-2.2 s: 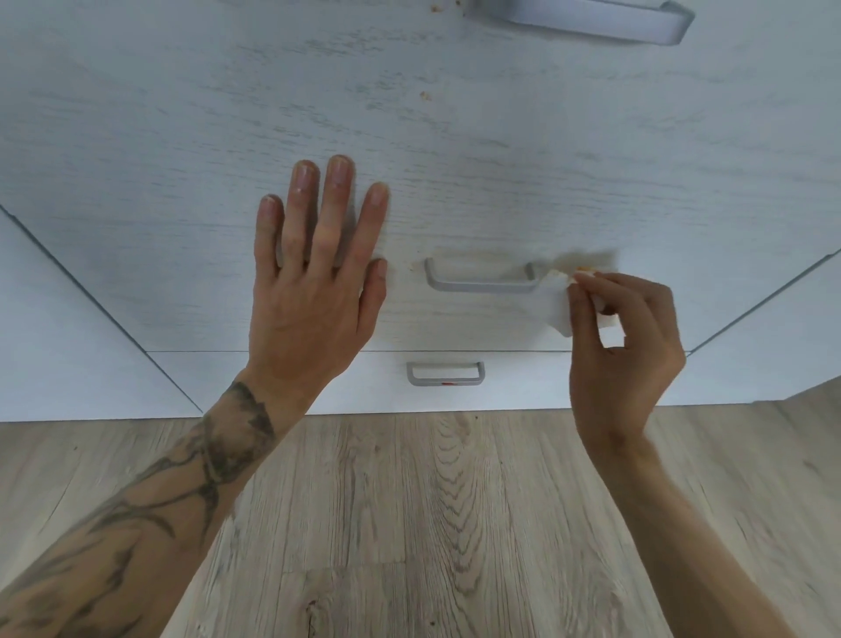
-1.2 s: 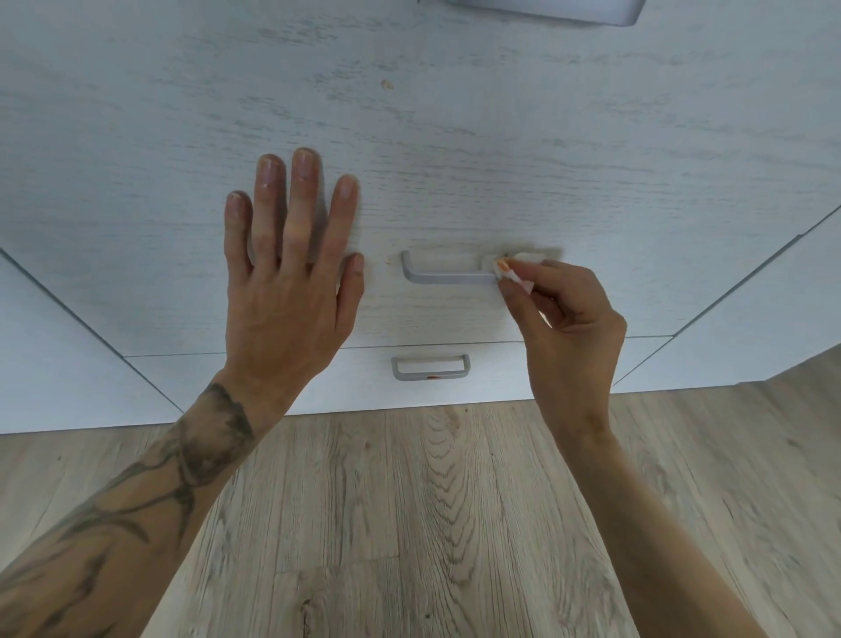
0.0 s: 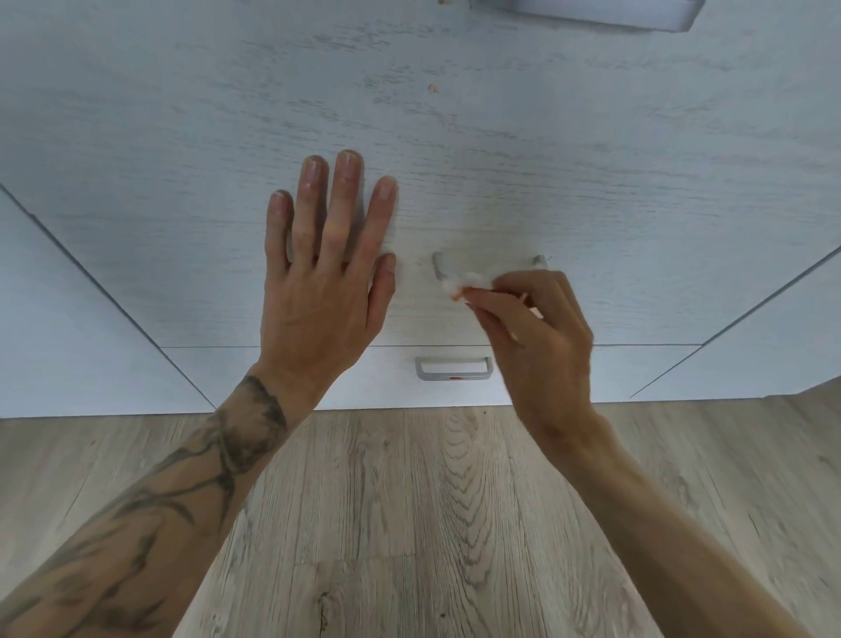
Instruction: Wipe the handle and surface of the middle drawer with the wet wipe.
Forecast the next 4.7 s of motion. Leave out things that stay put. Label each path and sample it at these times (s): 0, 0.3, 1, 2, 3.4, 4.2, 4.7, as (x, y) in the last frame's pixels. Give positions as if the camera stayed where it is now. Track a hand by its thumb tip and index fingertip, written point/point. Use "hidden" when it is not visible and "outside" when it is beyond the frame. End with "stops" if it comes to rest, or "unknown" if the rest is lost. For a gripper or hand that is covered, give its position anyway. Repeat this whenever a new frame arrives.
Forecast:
white stained wet wipe: (465, 284) (541, 337) (467, 382) (435, 376) (481, 371) (413, 371) (411, 366)
left hand: (381, 251)/(366, 180) (377, 257)/(362, 189) (377, 345)/(360, 293) stops
right hand: (484, 294)/(484, 287) (543, 341)/(548, 330) (468, 385)/(472, 375) (435, 379)/(439, 375) (481, 385)/(481, 370) (420, 371)/(418, 368) (421, 377)/(419, 370)

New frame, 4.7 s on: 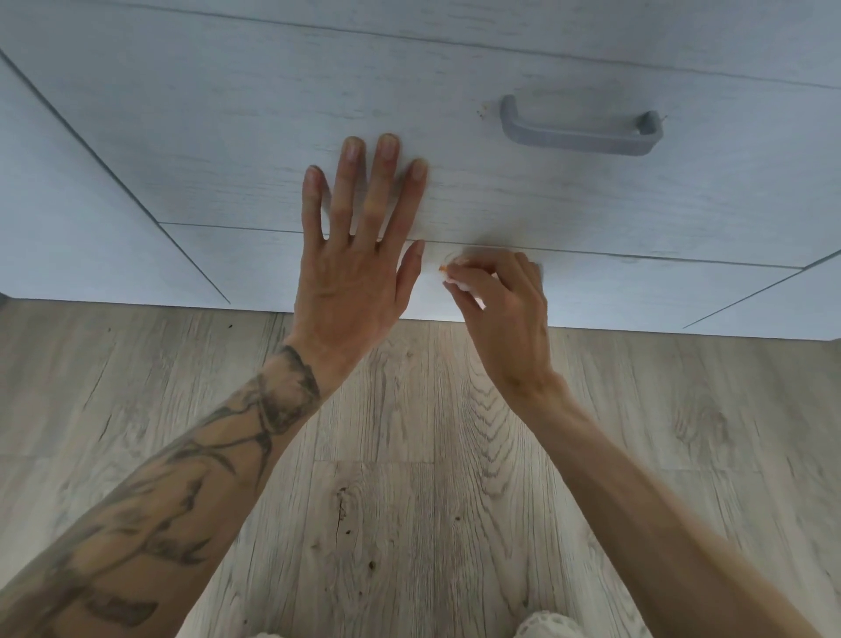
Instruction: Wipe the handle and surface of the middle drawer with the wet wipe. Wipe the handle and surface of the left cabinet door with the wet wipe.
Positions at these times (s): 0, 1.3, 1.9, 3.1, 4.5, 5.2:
white stained wet wipe: (448, 268) (516, 299) (444, 275) (546, 289) hidden hidden
left hand: (415, 236)/(397, 161) (417, 237)/(397, 160) (414, 236)/(396, 161) (405, 250)/(391, 165) unknown
right hand: (458, 283)/(457, 273) (533, 291)/(538, 289) (454, 283)/(462, 276) (557, 290)/(559, 279) unknown

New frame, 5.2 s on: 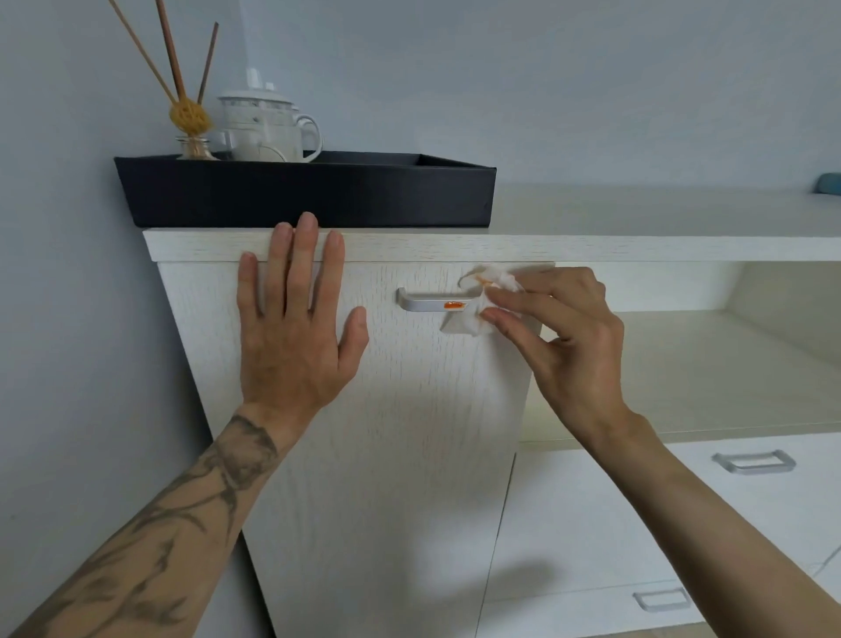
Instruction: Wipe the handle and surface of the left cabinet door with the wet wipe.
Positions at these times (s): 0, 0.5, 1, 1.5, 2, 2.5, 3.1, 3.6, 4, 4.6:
white stained wet wipe: (481, 297) (441, 301) (470, 288) (414, 302) (412, 304) (409, 289) (419, 296) (402, 299) (480, 302) (508, 312)
right hand: (495, 310)/(498, 292) (452, 309)/(450, 294) (487, 281)/(485, 278) (419, 302)/(418, 292) (416, 303)/(419, 295) (406, 298)/(406, 287) (420, 302)/(419, 291) (409, 295)/(410, 293) (489, 300)/(486, 288) (521, 315)/(510, 302)

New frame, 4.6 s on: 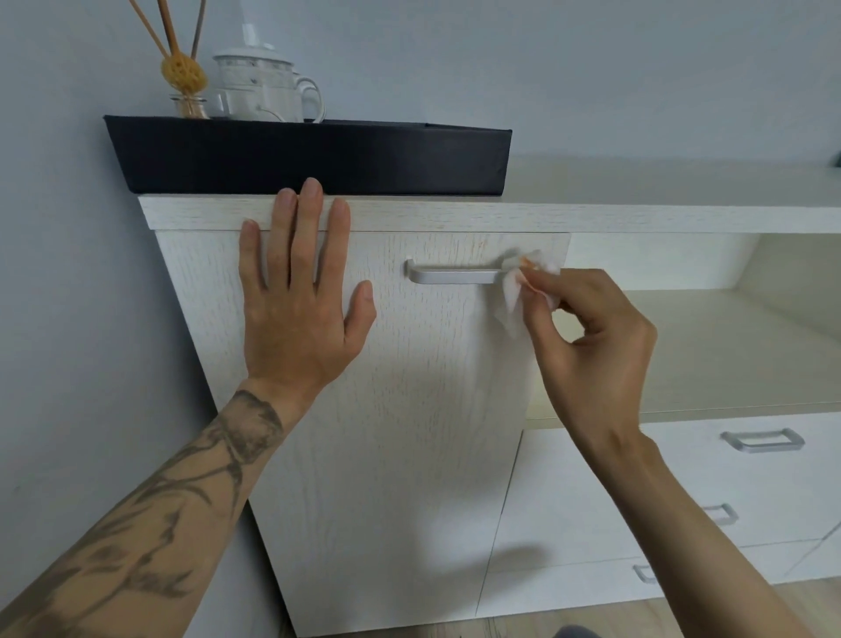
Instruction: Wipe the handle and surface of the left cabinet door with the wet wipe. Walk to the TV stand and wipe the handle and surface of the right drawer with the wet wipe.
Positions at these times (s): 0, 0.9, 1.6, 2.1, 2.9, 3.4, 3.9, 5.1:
white stained wet wipe: (522, 285) (524, 304) (388, 300) (397, 270) (539, 250) outside hidden hidden
left hand: (360, 272)/(326, 197) (359, 273)/(325, 199) (364, 269)/(323, 200) (358, 274)/(325, 203) (357, 276)/(322, 207) outside unknown
right hand: (535, 288)/(524, 275) (523, 299)/(535, 302) (396, 291)/(413, 278) (402, 260)/(410, 251) (547, 255)/(551, 235) outside unknown

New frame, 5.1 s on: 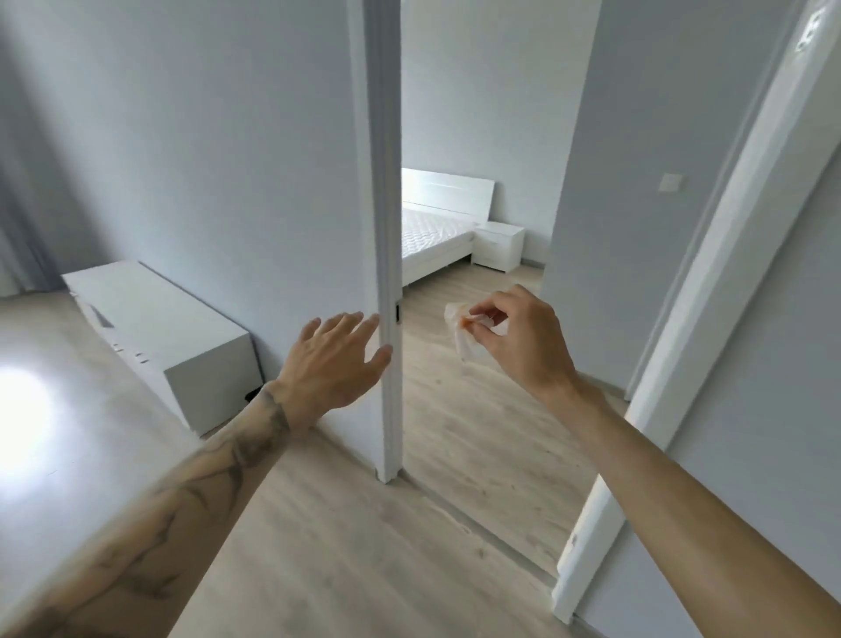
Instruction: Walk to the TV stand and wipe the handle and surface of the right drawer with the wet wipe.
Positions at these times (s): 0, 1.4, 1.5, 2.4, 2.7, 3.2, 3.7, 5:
white stained wet wipe: (464, 329) outside outside (17, 235) (63, 254) (88, 297) (119, 347) (142, 361)
left hand: (388, 342)/(377, 309) outside outside outside (35, 254)/(46, 251) (83, 295)/(97, 293) (119, 334)/(132, 331) (136, 344)/(138, 334)
right hand: (465, 325)/(472, 320) outside outside (19, 234)/(19, 232) (66, 253)/(65, 252) (91, 295)/(94, 294) (120, 347)/(121, 346) (141, 360)/(143, 361)

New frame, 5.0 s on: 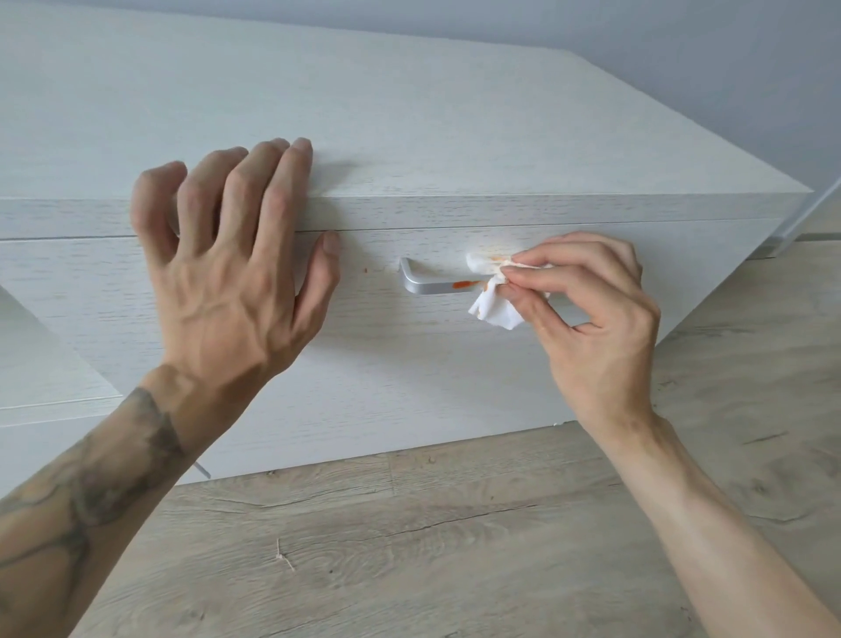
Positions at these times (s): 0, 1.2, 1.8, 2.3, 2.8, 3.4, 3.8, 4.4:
white stained wet wipe: (497, 287) (455, 286) (453, 284) (424, 262) (441, 292) (399, 268) stops
right hand: (512, 276)/(515, 273) (462, 281)/(464, 279) (472, 263)/(458, 263) (418, 278)/(412, 277) (453, 281)/(449, 273) (412, 279)/(418, 264) (411, 265)/(418, 281) (415, 269)/(417, 280)

